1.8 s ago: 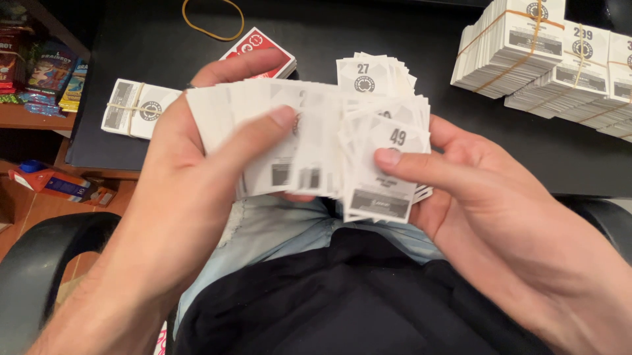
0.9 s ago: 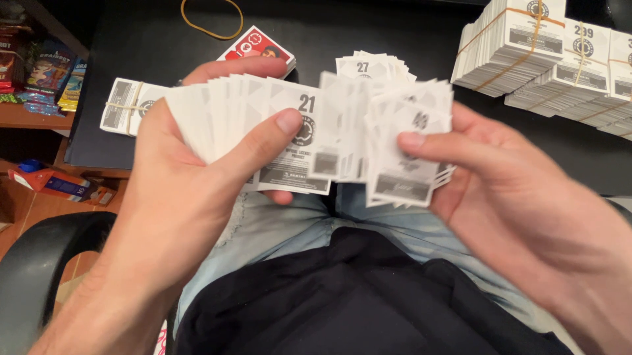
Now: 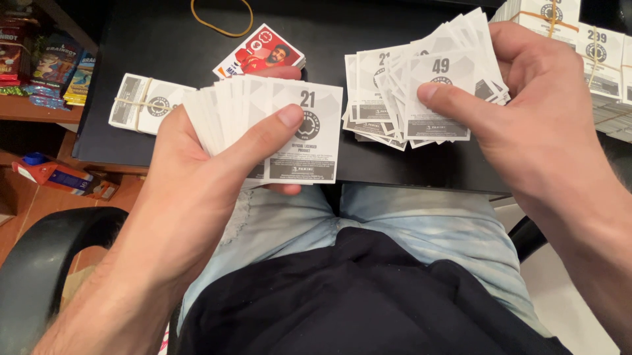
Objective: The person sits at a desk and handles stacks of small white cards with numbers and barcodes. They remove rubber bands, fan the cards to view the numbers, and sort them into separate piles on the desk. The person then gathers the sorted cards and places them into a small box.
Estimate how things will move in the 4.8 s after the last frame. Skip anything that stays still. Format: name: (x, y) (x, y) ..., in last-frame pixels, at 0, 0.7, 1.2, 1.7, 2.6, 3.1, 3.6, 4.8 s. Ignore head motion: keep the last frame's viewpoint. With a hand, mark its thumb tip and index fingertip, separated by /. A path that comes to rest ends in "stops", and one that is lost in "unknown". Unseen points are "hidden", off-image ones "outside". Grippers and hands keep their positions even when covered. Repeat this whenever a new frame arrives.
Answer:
stack of white numbered cards: (259, 130) (279, 139) (278, 138) (267, 139) (266, 132) (261, 128) (252, 125) (326, 200)
fan of white cards topped by number 49: (444, 84) (389, 160) (386, 165) (396, 164) (408, 154) (405, 135) (441, 72) hidden
white card number 21: (306, 133) (387, 67) (387, 67) (387, 67) (387, 67) (387, 67) hidden hidden
white card number 10: hidden hidden hidden hidden (289, 136) (284, 130) (275, 122) (377, 57)
left hand: (300, 111)/(308, 107) (295, 115)/(303, 60) (293, 114)/(302, 56) (299, 107)/(299, 63) (301, 114)/(302, 78) (300, 104)/(314, 76) (264, 85)/(309, 87) (364, 155)/(376, 139)
right hand: (420, 89)/(425, 57) (381, 146)/(343, 112) (383, 150)/(333, 121) (392, 153)/(338, 123) (402, 148)/(358, 107) (406, 133)/(372, 97) (417, 80)/(417, 53) (362, 102)/(327, 71)

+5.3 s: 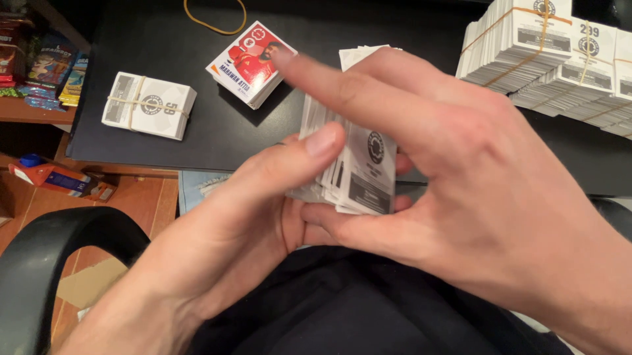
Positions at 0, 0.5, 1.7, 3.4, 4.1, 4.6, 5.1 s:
stack of white numbered cards: (351, 158) (348, 166) (297, 164) (242, 116) (261, 90) (259, 97) (260, 102)
yellow rubber band: (215, 14) (215, 14) (215, 14) (215, 14) (215, 14) (260, 18) (313, 22)
left hand: (337, 132)/(405, 156) (341, 134)/(393, 177) (293, 196)/(264, 160) (286, 140)/(213, 39) (278, 136)/(226, 34) (265, 145)/(244, 63) (267, 149)/(251, 73)
right hand: (373, 134)/(341, 95) (318, 144)/(300, 107) (306, 175)/(274, 184) (234, 160)/(220, 37) unknown

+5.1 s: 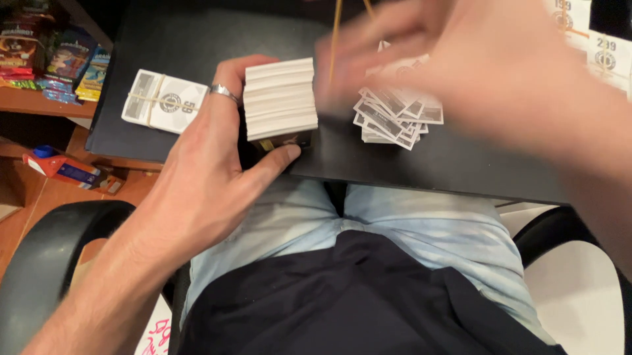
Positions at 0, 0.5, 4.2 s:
stack of white numbered cards: (280, 102) (281, 105) (282, 71)
yellow rubber band: (341, 25) (302, 101) (322, 38)
left hand: (285, 148)/(273, 72) (303, 132)/(285, 58) (256, 80)/(276, 64)
right hand: (317, 152)/(305, 4) (303, 141)/(293, 48) (447, 43)/outside

